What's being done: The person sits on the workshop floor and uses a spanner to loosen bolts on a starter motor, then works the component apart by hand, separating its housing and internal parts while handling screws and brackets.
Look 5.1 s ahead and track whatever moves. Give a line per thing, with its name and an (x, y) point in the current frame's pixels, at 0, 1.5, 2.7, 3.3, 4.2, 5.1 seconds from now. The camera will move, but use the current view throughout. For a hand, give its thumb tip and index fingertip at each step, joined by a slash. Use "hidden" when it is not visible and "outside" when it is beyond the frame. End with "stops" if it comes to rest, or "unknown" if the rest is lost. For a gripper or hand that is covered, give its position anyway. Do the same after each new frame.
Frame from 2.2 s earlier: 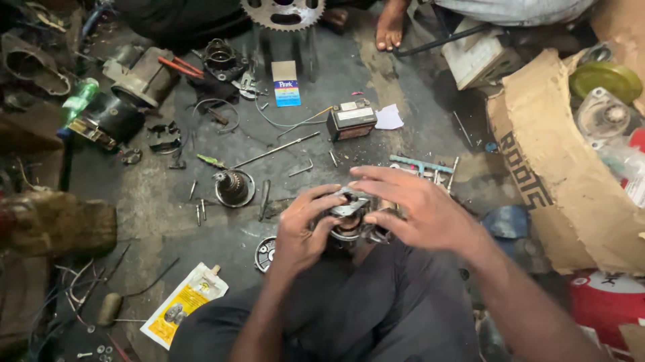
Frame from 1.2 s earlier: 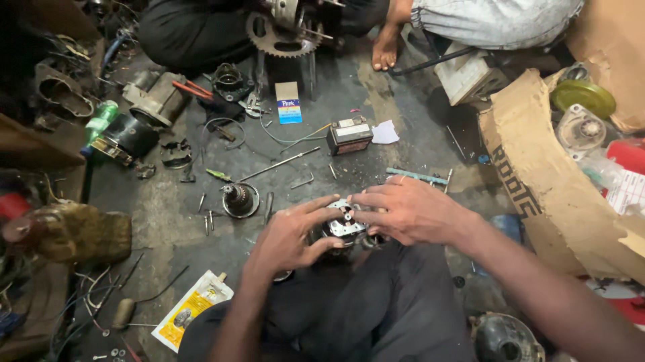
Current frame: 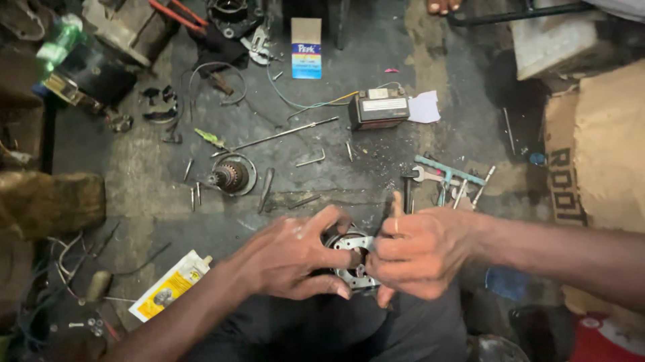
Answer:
starter motor with silver brush plate: (353, 261) (351, 251) (348, 252) stops
left hand: (345, 298)/(350, 267) (344, 296)/(348, 265) (352, 302)/(345, 266) (361, 304)/(346, 267) (367, 291)/(345, 263) (366, 290)/(348, 259)
right hand: (378, 293)/(379, 261) (381, 269)/(369, 248) (394, 261)/(372, 250) (380, 276)/(364, 246) (402, 254)/(364, 241) (390, 256)/(365, 241)

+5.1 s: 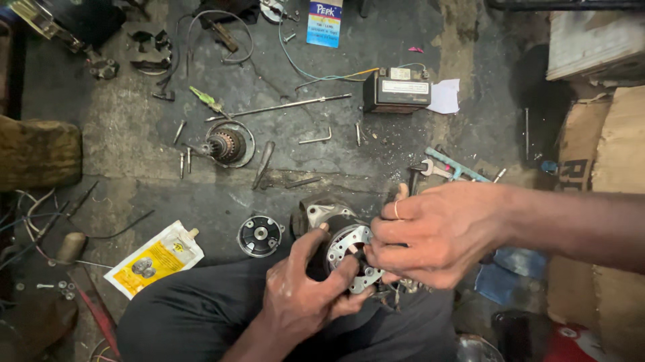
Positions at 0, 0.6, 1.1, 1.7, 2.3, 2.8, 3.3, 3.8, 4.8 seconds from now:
starter motor with silver brush plate: (349, 253) (350, 254) (356, 256) (364, 267) (372, 272) (370, 267) (369, 264) (371, 263) (376, 276)
screwdriver with amber handle: hidden hidden hidden hidden hidden (475, 247) (475, 247) (475, 247) (455, 194)
left hand: (367, 292)/(352, 259) (365, 296)/(351, 274) (374, 325)/(349, 265) (374, 272)/(359, 252) (374, 270)/(357, 251) (382, 277)/(353, 250) (378, 275)/(345, 247) (380, 277)/(347, 248) (398, 297)/(380, 234)
right hand: (402, 263)/(377, 244) (400, 271)/(379, 252) (408, 283)/(392, 257) (399, 290)/(383, 266) (402, 271)/(387, 250) (448, 270)/(464, 255) (430, 209)/(431, 201) (413, 211)/(418, 202) (444, 179)/(440, 173)

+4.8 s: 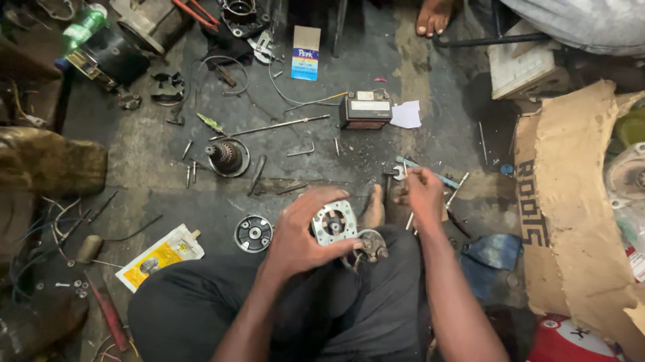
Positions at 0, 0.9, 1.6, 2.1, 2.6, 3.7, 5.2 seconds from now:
starter motor with silver brush plate: (340, 229) (328, 222) (329, 221) (328, 219) (328, 219) (323, 219) (329, 218)
screwdriver with amber handle: (415, 185) (364, 206) (365, 208) (364, 205) (362, 204) (361, 230) (364, 225)
left hand: (357, 245)/(341, 196) (356, 250)/(337, 195) (358, 241)/(335, 194) (352, 238)/(333, 190) (348, 234)/(332, 192) stops
right hand: (408, 176)/(405, 172) (362, 213)/(357, 205) (362, 209)/(361, 206) (356, 202)/(362, 205) (354, 202)/(358, 203) (349, 221)/(353, 217) (365, 225)/(361, 223)

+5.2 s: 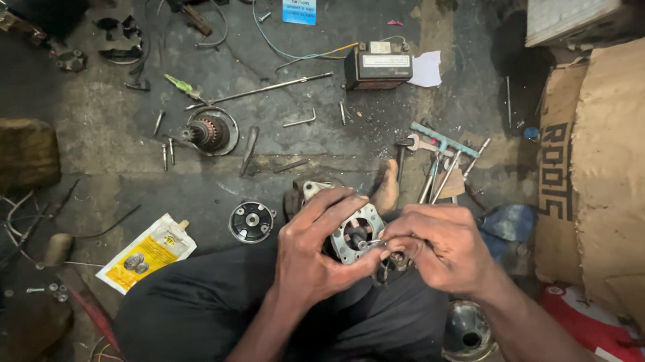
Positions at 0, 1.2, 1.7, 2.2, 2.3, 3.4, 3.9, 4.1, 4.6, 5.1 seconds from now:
starter motor with silver brush plate: (353, 231) (358, 230) (357, 231) (357, 231) (357, 230) (367, 244) (355, 229) (353, 228) stops
round metal end cap: (251, 221) (251, 221) (251, 221) (251, 221) (251, 221) (251, 221) (251, 221) (251, 221) (251, 221) (241, 210)
screwdriver with amber handle: (397, 239) (388, 240) (390, 235) (384, 226) (384, 226) (456, 213) (415, 176) (450, 230) stops
left hand: (375, 252)/(361, 198) (374, 251)/(358, 197) (377, 252)/(360, 197) (378, 252)/(360, 198) (377, 252)/(359, 198) (380, 284)/(350, 191) (350, 254)/(330, 184) (351, 256)/(326, 183) (290, 235)/(287, 166) (251, 207)/(245, 192)
right hand: (398, 238)/(392, 236) (394, 241)/(389, 238) (398, 230)/(393, 228) (390, 220)/(382, 214) (386, 216)/(382, 212) (448, 215)/(449, 199) (408, 187)/(412, 170) (406, 303)/(415, 284) outside outside

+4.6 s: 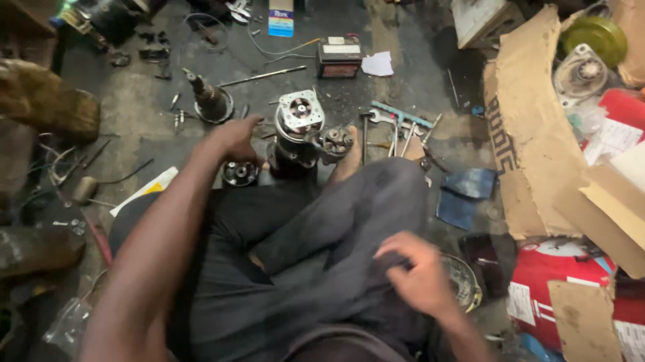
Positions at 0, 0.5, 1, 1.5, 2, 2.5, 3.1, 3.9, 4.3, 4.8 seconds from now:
starter motor with silver brush plate: (304, 129) (304, 129) (304, 129) (303, 126) (306, 129) (251, 120) (184, 117) (185, 114) (197, 100) (293, 148)
round metal end cap: (240, 173) (232, 167) (192, 169) (166, 162) stops
dark cloth rag: (395, 263) (469, 188) (500, 208) (357, 122) (329, 169) (282, 172) (267, 146) (243, 143) (260, 137) (328, 157)
hollow cylindrical metal housing: (290, 166) (290, 166) (290, 166) (290, 166) (295, 176) (274, 179) (210, 166) hidden hidden (200, 141)
left hand: (268, 169)/(266, 115) (241, 164)/(237, 152) (229, 165)/(224, 121) (301, 157)/(301, 98) (304, 160)/(310, 102) (249, 151)/(243, 91) (189, 149)/(181, 97) (198, 153)/(189, 120) (209, 145)/(186, 93) (295, 175)/(278, 130)
right hand: (392, 268)/(382, 255) (449, 187)/(459, 184) (490, 197)/(508, 190) (352, 101)/(352, 101) (307, 151)/(302, 149) (264, 149)/(254, 148) (242, 140)/(236, 132) (211, 147)/(219, 119) (241, 140)/(241, 109) (317, 172)/(313, 142)

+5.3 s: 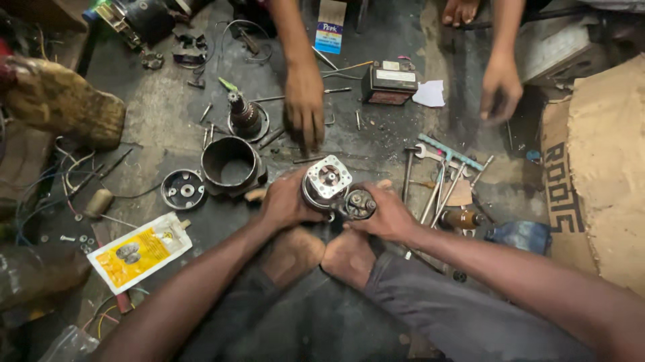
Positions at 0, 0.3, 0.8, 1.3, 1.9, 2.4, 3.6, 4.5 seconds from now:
screwdriver with amber handle: (455, 217) (455, 217) hidden hidden hidden hidden (443, 207) (354, 178)
dark cloth rag: (379, 188) (381, 179) (384, 162) (344, 156) (342, 147) hidden (387, 231) (387, 231)
left hand: (325, 220)/(318, 165) (322, 220)/(312, 169) (322, 216)/(321, 169) (316, 203)/(325, 174) (320, 191)/(324, 166) (328, 172)/(332, 150) (330, 175)/(350, 155) (330, 175)/(344, 157)
right hand: (348, 226)/(353, 188) (348, 233)/(354, 190) (369, 178)/(367, 162) (338, 174)/(331, 154) (337, 169)/(325, 148) (347, 192)/(334, 169) (423, 189)/(424, 182) (368, 192)/(350, 175)

